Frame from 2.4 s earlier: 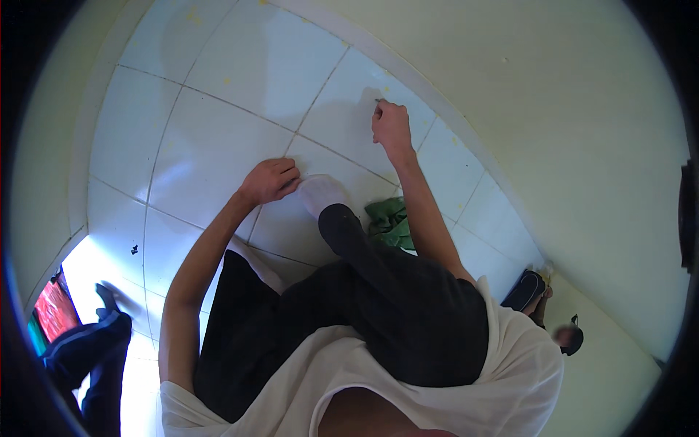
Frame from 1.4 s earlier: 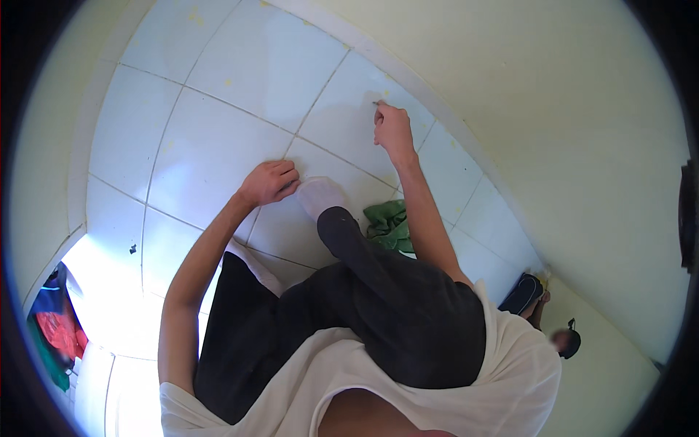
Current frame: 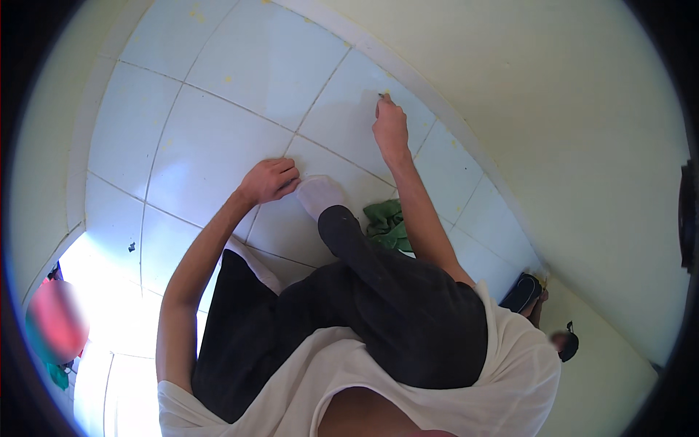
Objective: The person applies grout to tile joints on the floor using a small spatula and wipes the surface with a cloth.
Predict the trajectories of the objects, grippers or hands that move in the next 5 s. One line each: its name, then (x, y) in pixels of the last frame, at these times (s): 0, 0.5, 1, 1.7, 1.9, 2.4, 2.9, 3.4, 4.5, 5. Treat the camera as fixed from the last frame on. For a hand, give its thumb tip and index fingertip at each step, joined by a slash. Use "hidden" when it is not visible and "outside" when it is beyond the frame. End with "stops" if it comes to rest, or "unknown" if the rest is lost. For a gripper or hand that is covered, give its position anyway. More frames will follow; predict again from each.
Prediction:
small metal spatula: (383, 98) (386, 99) (375, 109) (377, 112) (376, 105) (380, 105) (378, 108) (372, 104) (377, 91) (373, 95)
right hand: (383, 117)/(380, 115) (384, 115)/(381, 113) (374, 116)/(375, 107) (378, 126)/(377, 112) (377, 120)/(377, 104) (376, 118)/(379, 104) (376, 118)/(378, 106) (373, 116)/(375, 101) (374, 103)/(374, 89) (373, 104)/(372, 92)

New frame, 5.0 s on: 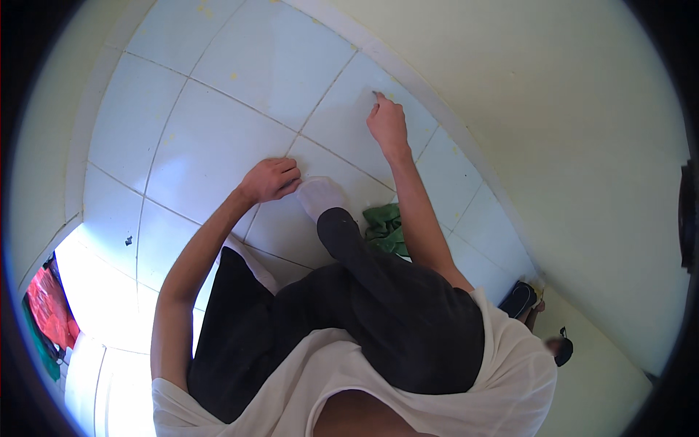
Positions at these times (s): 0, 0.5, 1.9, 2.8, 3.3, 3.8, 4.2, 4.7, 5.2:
small metal spatula: (378, 97) (381, 94) (358, 113) (385, 229) (377, 174) (393, 117) (372, 94) (369, 173) hidden
green cloth: (384, 227) (384, 227) (384, 227) (386, 225) (362, 193) (352, 138) (351, 130) (370, 181) (383, 242)
right hand: (377, 107)/(377, 94) (377, 104)/(380, 95) (364, 119)/(362, 106) (381, 234)/(388, 219) (368, 172)/(376, 167) (375, 110)/(382, 113) (358, 96)/(365, 87) (361, 176)/(354, 164) (389, 253)/(389, 243)

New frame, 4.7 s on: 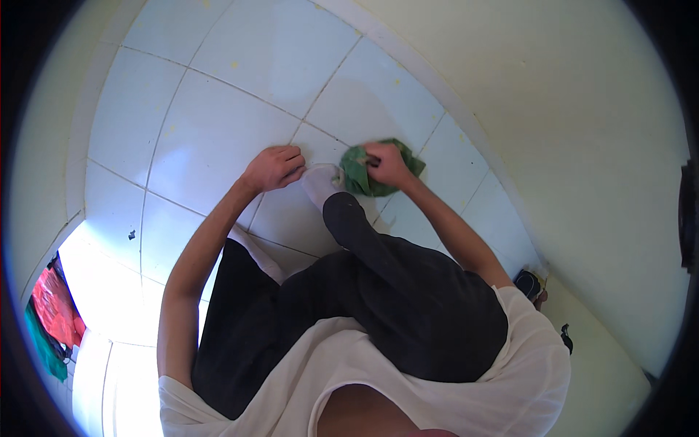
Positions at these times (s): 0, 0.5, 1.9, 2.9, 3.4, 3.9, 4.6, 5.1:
small metal spatula: (372, 161) hidden (393, 185) (390, 184) (395, 187) (396, 186) (392, 230) (420, 237)
green cloth: (374, 169) (386, 230) (426, 261) stops
left hand: (301, 170)/(296, 166) (301, 170)/(296, 166) (298, 169)/(294, 166) (296, 166)/(293, 164) (336, 237)/(343, 235) (354, 223)/(354, 224) (377, 246)/(407, 244) (406, 293)/(420, 289)
right hand: (364, 164)/(357, 152) (393, 242)/(393, 231) (392, 186)/(386, 200) (387, 188)/(385, 198) (393, 191)/(384, 201) (390, 191)/(384, 204) (390, 234)/(392, 237) (413, 240)/(412, 245)

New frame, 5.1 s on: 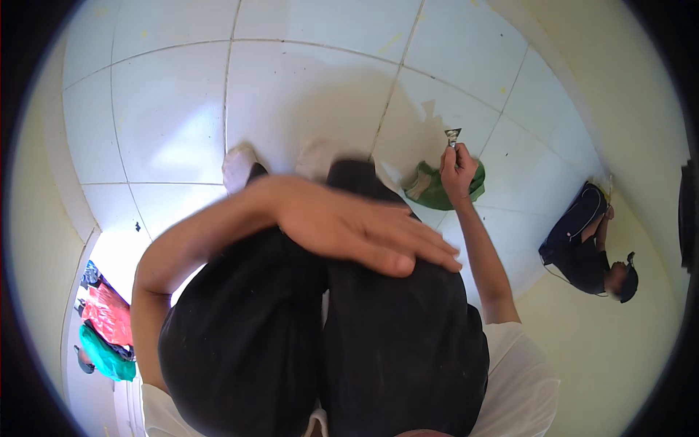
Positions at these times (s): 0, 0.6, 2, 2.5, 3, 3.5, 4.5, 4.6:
small metal spatula: (454, 143) (388, 85) (378, 64) (378, 65) (378, 65) (386, 64) (418, 55) (421, 55)
left hand: (399, 241)/(437, 225) (316, 156)/(324, 145) (308, 149)/(322, 132) stops
right hand: (446, 147)/(446, 155) (393, 99)/(392, 81) (381, 79)/(383, 62) (379, 79)/(381, 63) (383, 78)/(384, 62) (387, 80)/(388, 63) (416, 70)/(416, 60) (421, 70)/(420, 60)

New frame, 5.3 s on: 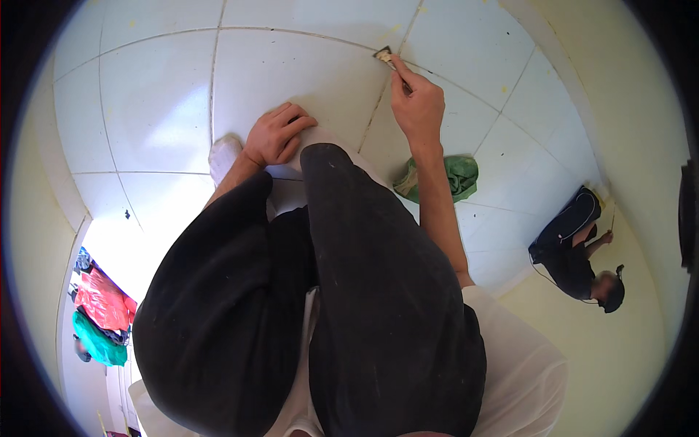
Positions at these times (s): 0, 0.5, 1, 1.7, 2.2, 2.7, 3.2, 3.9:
small metal spatula: (390, 62) (414, 59) (409, 52) (414, 49) (410, 49) (401, 48) (399, 44) (402, 36)
right hand: (398, 76)/(396, 61) (413, 61)/(420, 55) (398, 54)/(419, 52) (403, 51)/(423, 48) (401, 51)/(418, 49) (391, 50)/(413, 47) (389, 46)/(411, 44) (395, 39)/(415, 36)

